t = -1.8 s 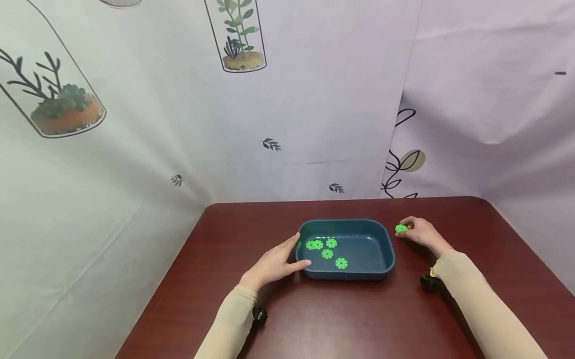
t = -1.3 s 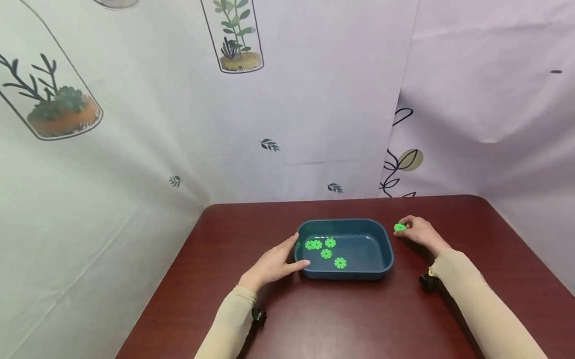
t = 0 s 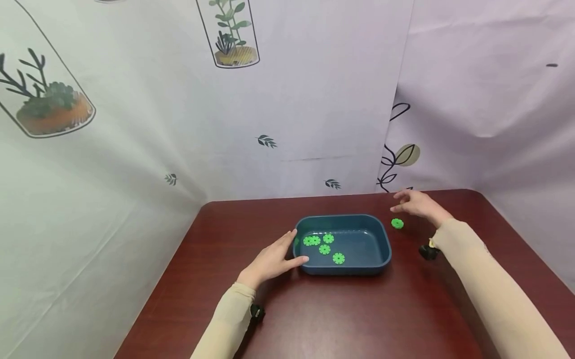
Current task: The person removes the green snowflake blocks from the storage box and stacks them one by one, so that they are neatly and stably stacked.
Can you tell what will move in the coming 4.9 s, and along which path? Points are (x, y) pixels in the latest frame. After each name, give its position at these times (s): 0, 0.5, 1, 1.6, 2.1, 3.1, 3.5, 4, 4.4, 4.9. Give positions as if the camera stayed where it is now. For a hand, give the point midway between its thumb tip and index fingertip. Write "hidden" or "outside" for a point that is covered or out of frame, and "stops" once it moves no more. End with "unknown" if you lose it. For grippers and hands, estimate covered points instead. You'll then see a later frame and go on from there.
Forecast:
green snowflake block: (329, 238) (329, 238) (329, 238) (329, 238) (329, 244) (331, 247) (331, 245) (329, 235) (333, 217) (359, 197)
right hand: (392, 205) (356, 197) (326, 215) (321, 236) (326, 246) (329, 250) (330, 245) (328, 232) (333, 215) (359, 194)

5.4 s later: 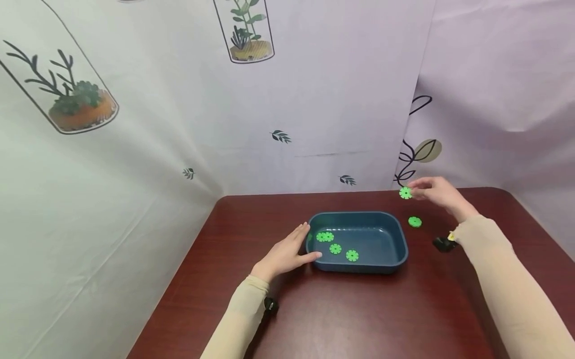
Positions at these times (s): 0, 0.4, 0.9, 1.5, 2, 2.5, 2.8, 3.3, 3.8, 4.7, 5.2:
green snowflake block: (405, 192) (416, 206) (415, 219) stops
right hand: (409, 190) (419, 205) (420, 217) (418, 219) (419, 220) (419, 220) (419, 213) (395, 198) (350, 198) (323, 235) (324, 241)

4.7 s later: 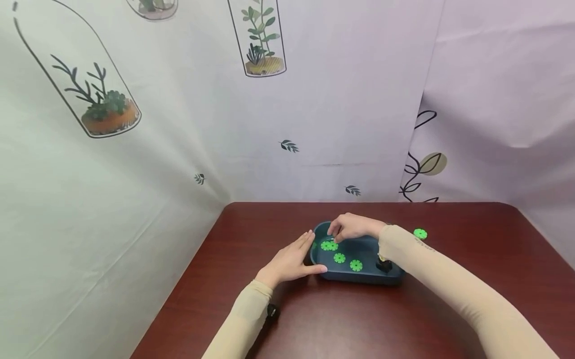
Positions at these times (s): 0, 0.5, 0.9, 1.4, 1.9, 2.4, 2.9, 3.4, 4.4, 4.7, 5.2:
green snowflake block: (332, 245) (333, 246) (332, 246) (331, 249) (334, 248) (337, 235) (353, 214) (390, 190) (420, 219) (420, 225) (419, 229)
right hand: (329, 241) (329, 248) (328, 250) (329, 253) (332, 249) (334, 234) (351, 212) (391, 188) (423, 217) (423, 224) (423, 227)

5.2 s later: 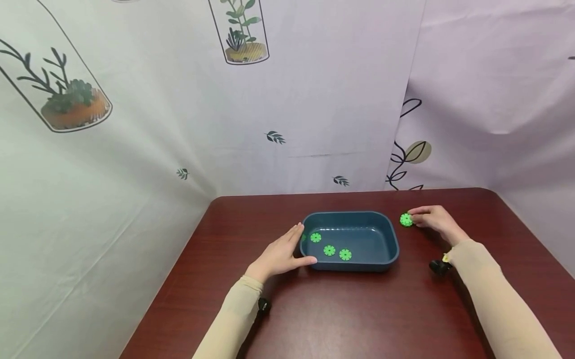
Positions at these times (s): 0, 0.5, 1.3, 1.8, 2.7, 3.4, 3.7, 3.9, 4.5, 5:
right hand: (410, 216) (411, 218) (406, 222) (405, 223) (407, 223) (394, 198) (371, 196) (358, 199) (339, 224) (336, 240)

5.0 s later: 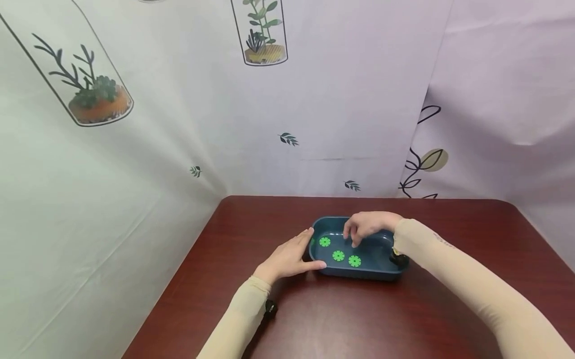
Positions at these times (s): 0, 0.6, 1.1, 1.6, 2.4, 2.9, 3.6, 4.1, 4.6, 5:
green snowflake block: (355, 261) (355, 261) (354, 263) (355, 264) (356, 263) (356, 259) (356, 251) (375, 214) (409, 201) (422, 205)
right hand: (347, 245) (344, 258) (346, 266) (350, 267) (353, 265) (353, 261) (353, 254) (371, 213) (407, 198) (424, 203)

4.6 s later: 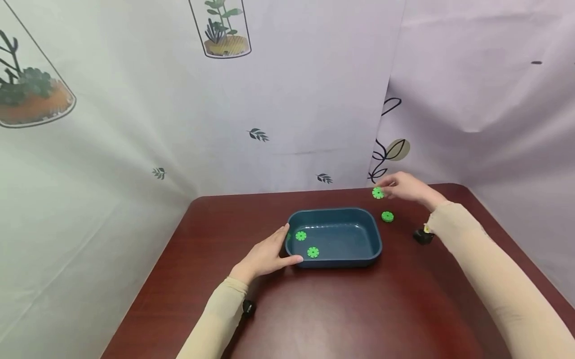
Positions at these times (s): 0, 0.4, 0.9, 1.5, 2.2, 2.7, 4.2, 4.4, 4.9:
green snowflake block: (378, 192) (390, 195) (389, 210) (388, 215) stops
right hand: (376, 189) (392, 193) (390, 206) (390, 212) (390, 214) (386, 201) (313, 224) (311, 229) (311, 242)

